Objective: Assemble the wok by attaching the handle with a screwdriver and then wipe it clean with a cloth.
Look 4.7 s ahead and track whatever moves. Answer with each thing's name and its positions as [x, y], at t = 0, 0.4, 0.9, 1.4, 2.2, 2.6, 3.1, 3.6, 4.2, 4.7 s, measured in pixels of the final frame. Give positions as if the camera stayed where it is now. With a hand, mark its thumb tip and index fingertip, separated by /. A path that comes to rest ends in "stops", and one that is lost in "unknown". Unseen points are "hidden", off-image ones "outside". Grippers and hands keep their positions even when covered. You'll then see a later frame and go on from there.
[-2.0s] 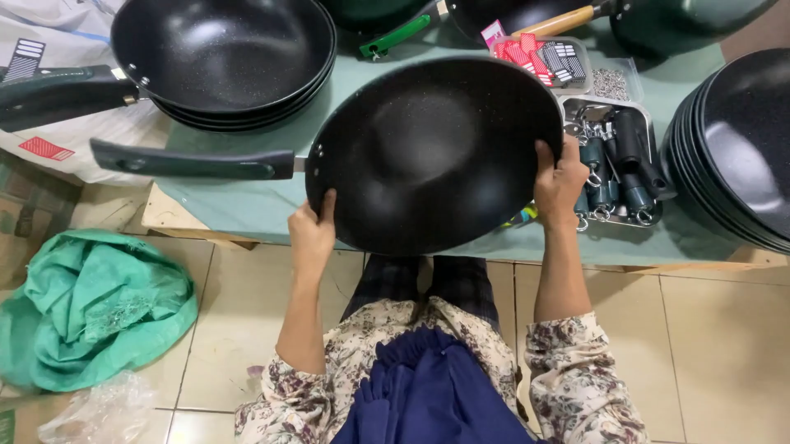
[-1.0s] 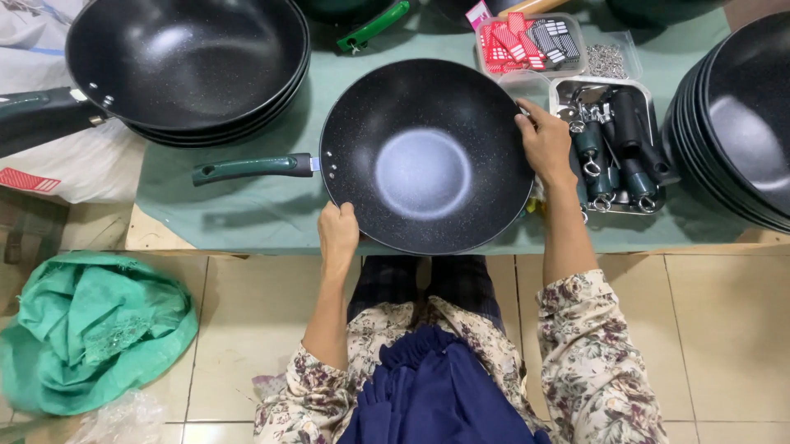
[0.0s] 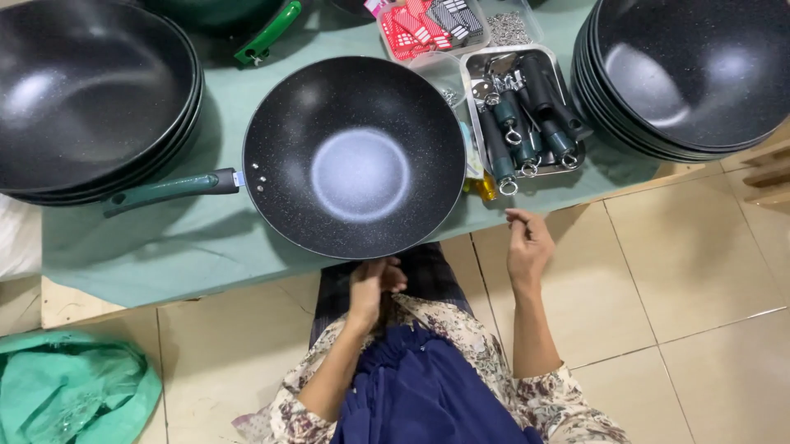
black wok with dark green handle: [354, 158] [354, 158] [354, 158] [354, 158] [379, 156] [384, 158] [386, 159] [378, 157] stops
yellow-handled screwdriver: [485, 183] [478, 189] [500, 252] [474, 283] [310, 165] [285, 149] [277, 140] [285, 141] stops
left hand: [381, 255]/[397, 261] [477, 210]/[475, 191] [480, 228]/[465, 210] [471, 253]/[482, 248] [253, 190]/[239, 175] [257, 173]/[256, 172] [259, 176]/[255, 175] [239, 183]/[243, 168] [246, 174]/[248, 171] [248, 177]/[247, 164]
right hand: [520, 219]/[507, 212] [480, 200]/[486, 181] [506, 286]/[511, 268] [497, 304]/[500, 279] [365, 158]/[360, 139] [341, 140]/[336, 126] [338, 133]/[333, 121] [344, 135]/[334, 115] [353, 135]/[339, 112] [358, 129]/[348, 100]

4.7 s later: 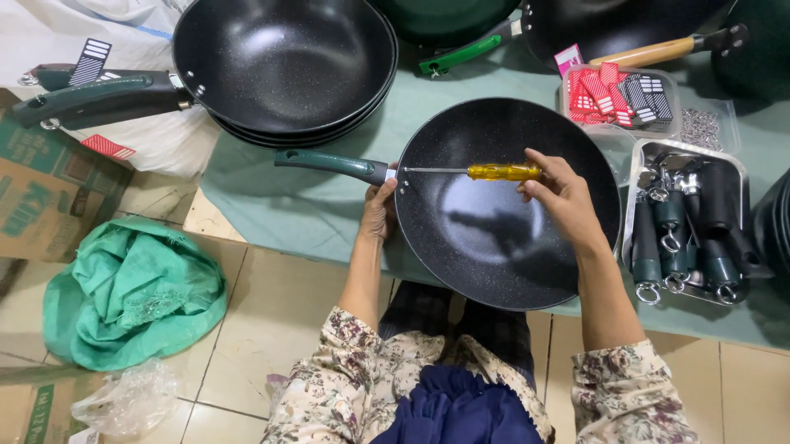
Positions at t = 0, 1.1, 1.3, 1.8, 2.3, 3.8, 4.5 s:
right hand: [526, 182]/[527, 152] [535, 171]/[530, 165] [531, 182]/[530, 165] [532, 181]/[534, 163] [531, 181]/[533, 155] [532, 174]/[529, 165] [538, 172]/[532, 162]

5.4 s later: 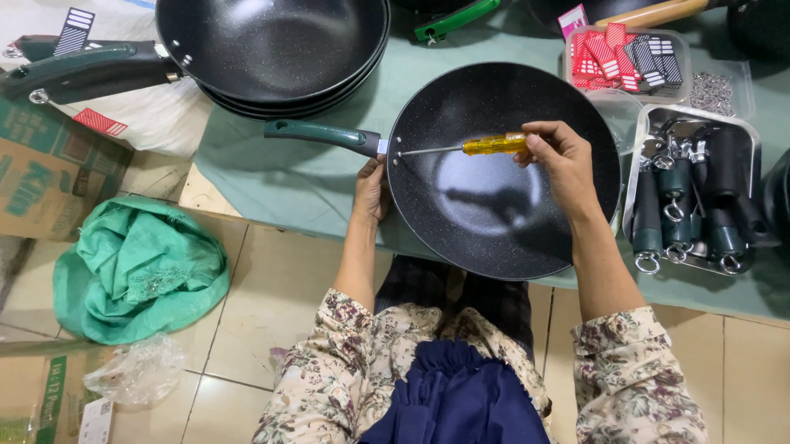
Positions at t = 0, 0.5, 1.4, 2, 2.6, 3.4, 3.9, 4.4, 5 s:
right hand: [529, 137]/[524, 129] [531, 135]/[526, 127] [532, 136]/[525, 127] [528, 140]/[524, 129] [518, 150]/[520, 141] [526, 149]/[522, 143] [527, 152]/[524, 144] [526, 150]/[525, 141] [522, 158]/[522, 136]

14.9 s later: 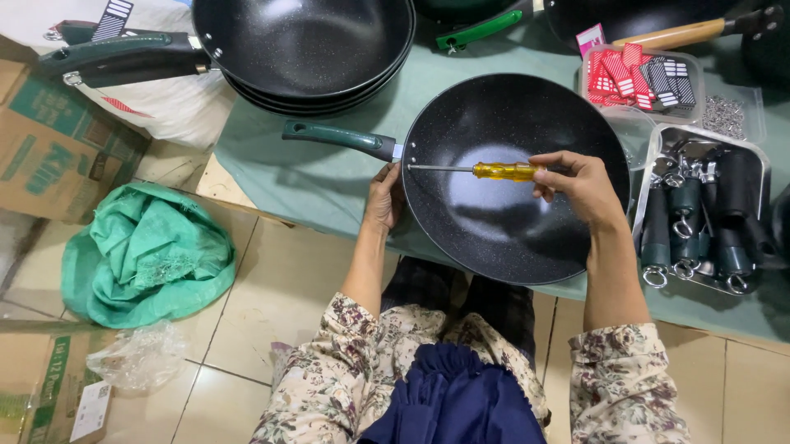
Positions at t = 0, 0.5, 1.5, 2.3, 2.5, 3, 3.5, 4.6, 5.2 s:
black wok with dark green handle: [516, 179] [516, 180] [494, 178] stops
yellow-handled screwdriver: [480, 170] [481, 172] [460, 165] [460, 166] [459, 165] [458, 165] [457, 167] [458, 178] [462, 191]
left hand: [402, 162]/[403, 169] [401, 163]/[403, 166] [384, 158]/[390, 168] [383, 161]/[387, 175] [382, 160]/[387, 163] [383, 162]/[388, 167] [381, 162]/[384, 171] [381, 160]/[385, 171] [365, 180]/[358, 176]
right hand: [532, 177]/[531, 161] [532, 181]/[531, 165] [511, 163]/[509, 153] [513, 166]/[512, 156] [511, 175]/[512, 153] [514, 165]/[513, 154] [510, 176]/[508, 157] [507, 181]/[500, 182] [511, 210]/[510, 196]

